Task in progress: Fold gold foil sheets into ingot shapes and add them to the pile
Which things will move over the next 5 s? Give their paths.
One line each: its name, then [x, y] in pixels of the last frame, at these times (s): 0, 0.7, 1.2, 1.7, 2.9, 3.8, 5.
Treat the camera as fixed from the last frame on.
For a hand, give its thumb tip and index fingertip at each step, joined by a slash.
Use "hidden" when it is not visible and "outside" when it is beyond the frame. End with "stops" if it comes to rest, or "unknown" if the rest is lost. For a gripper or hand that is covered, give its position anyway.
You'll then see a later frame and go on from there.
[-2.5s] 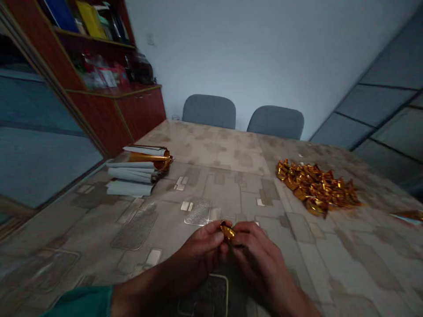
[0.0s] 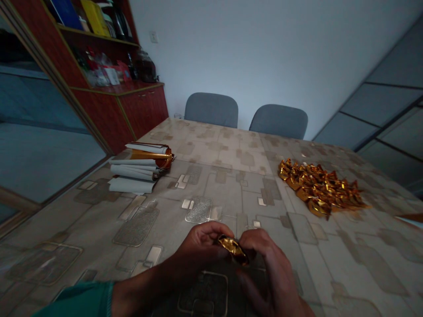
gold foil ingot: [232, 247] [237, 242] [235, 239] [230, 239] [231, 242] [233, 235] [232, 239]
left hand: [230, 253]/[231, 239] [227, 243]/[233, 232] [228, 242]/[225, 233] [224, 239]/[223, 229] [228, 246]/[224, 240] [226, 237]/[221, 230] [226, 237]/[225, 234]
right hand: [239, 269]/[238, 258] [239, 253]/[239, 250] [235, 247]/[236, 248] [251, 244]/[239, 252] [240, 243]/[240, 250] [239, 249]/[234, 246] [229, 254]/[228, 246]

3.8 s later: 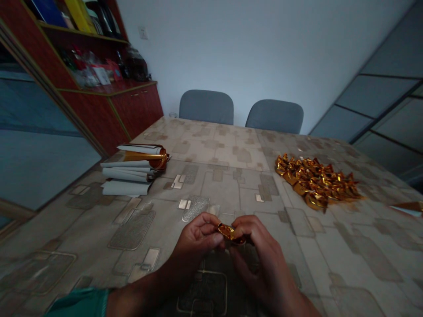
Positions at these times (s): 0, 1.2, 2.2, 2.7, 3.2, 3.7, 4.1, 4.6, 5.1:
gold foil ingot: [230, 233] [229, 238] [230, 242] [226, 239] [230, 250] [231, 248] [230, 243] [231, 241] [234, 241]
left hand: [224, 236]/[218, 228] [223, 236]/[223, 232] [221, 242]/[220, 235] [221, 240]/[227, 234] [224, 240]/[232, 232] [225, 238]/[230, 233] [224, 237]/[227, 229] [223, 238]/[226, 229] [230, 247]/[226, 235]
right hand: [236, 247]/[231, 245] [226, 253]/[225, 245] [233, 252]/[236, 247] [232, 256]/[226, 251] [231, 260]/[226, 252] [230, 260]/[227, 254] [231, 262]/[229, 249] [233, 254]/[232, 246] [239, 248]/[233, 246]

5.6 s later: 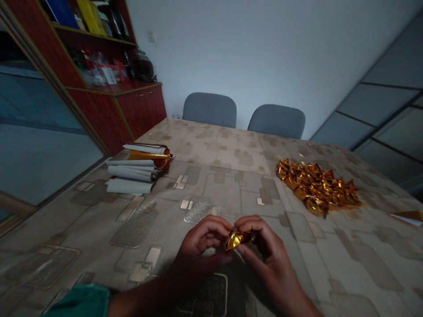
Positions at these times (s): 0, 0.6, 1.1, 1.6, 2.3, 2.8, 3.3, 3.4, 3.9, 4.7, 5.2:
gold foil ingot: [237, 240] [234, 241] [235, 238] [230, 228] [232, 235] [235, 235] [233, 242] [232, 240] [230, 237] [231, 241] [232, 245]
left hand: [232, 257]/[228, 241] [228, 245]/[229, 237] [230, 243]/[227, 233] [228, 236]/[223, 227] [230, 239]/[228, 233] [229, 236]/[227, 223] [229, 238]/[224, 232] [227, 236]/[224, 229] [227, 237]/[227, 227] [226, 240]/[226, 229] [228, 244]/[230, 237]
right hand: [240, 244]/[239, 240] [237, 245]/[233, 244] [235, 247]/[232, 246] [238, 241]/[237, 227] [233, 241]/[230, 244] [235, 246]/[233, 244] [228, 253]/[227, 256] [230, 253]/[228, 252] [232, 256]/[233, 250] [232, 255]/[232, 254] [229, 258]/[224, 258]

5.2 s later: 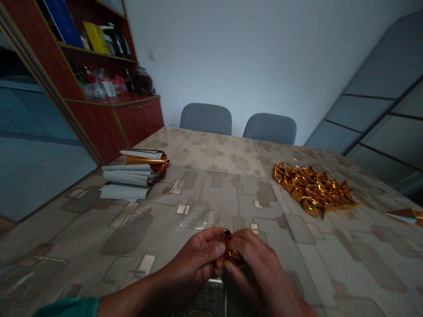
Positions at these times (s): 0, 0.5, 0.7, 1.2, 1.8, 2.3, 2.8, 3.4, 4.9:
gold foil ingot: [230, 247] [232, 245] [233, 245] [230, 234] [229, 240] [230, 242] [230, 245] [229, 247] [226, 240]
left hand: [226, 244]/[228, 239] [225, 250]/[224, 237] [227, 251]/[226, 238] [227, 237]/[225, 230] [224, 237]/[224, 229] [223, 240]/[221, 232] [225, 244]/[222, 233] [229, 255]/[224, 245] [228, 248]/[216, 240]
right hand: [227, 260]/[222, 260] [232, 257]/[233, 244] [235, 253]/[237, 250] [233, 246]/[234, 241] [226, 254]/[225, 255] [230, 254]/[225, 253] [227, 256]/[223, 257] [237, 249]/[235, 250] [234, 248]/[226, 251]

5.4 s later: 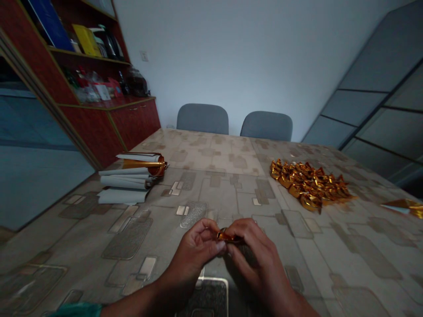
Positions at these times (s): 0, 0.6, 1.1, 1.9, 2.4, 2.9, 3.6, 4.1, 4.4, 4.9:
gold foil ingot: [227, 236] [229, 243] [227, 243] [232, 243] [231, 253] [225, 238] [227, 243] [221, 234] stops
left hand: [226, 242]/[216, 236] [223, 243]/[222, 235] [225, 248]/[226, 242] [227, 256]/[214, 244] [226, 252]/[226, 244] [224, 242]/[225, 227] [225, 248]/[224, 232] [223, 242]/[216, 228] [222, 244]/[215, 227] [216, 236]/[218, 223]
right hand: [232, 245]/[225, 243] [230, 260]/[223, 256] [226, 262]/[223, 263] [237, 252]/[238, 244] [235, 256]/[231, 242] [234, 244]/[231, 242] [232, 242]/[223, 248] [230, 235]/[216, 237] [228, 233]/[220, 236] [229, 232]/[222, 237]

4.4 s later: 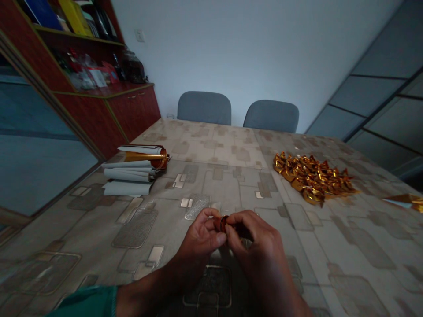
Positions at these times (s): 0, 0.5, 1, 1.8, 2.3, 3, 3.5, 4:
gold foil ingot: [222, 225] [225, 227] [227, 233] [229, 226] [230, 227] [230, 226] [228, 225] [228, 222]
left hand: [226, 237]/[219, 220] [220, 229]/[221, 216] unknown
right hand: [232, 227]/[224, 229] [233, 226]/[226, 230] [229, 233]/[232, 225] [239, 239]/[229, 232] [238, 240]/[232, 237] [241, 231]/[239, 227] [238, 232]/[234, 232] [236, 232]/[233, 230]

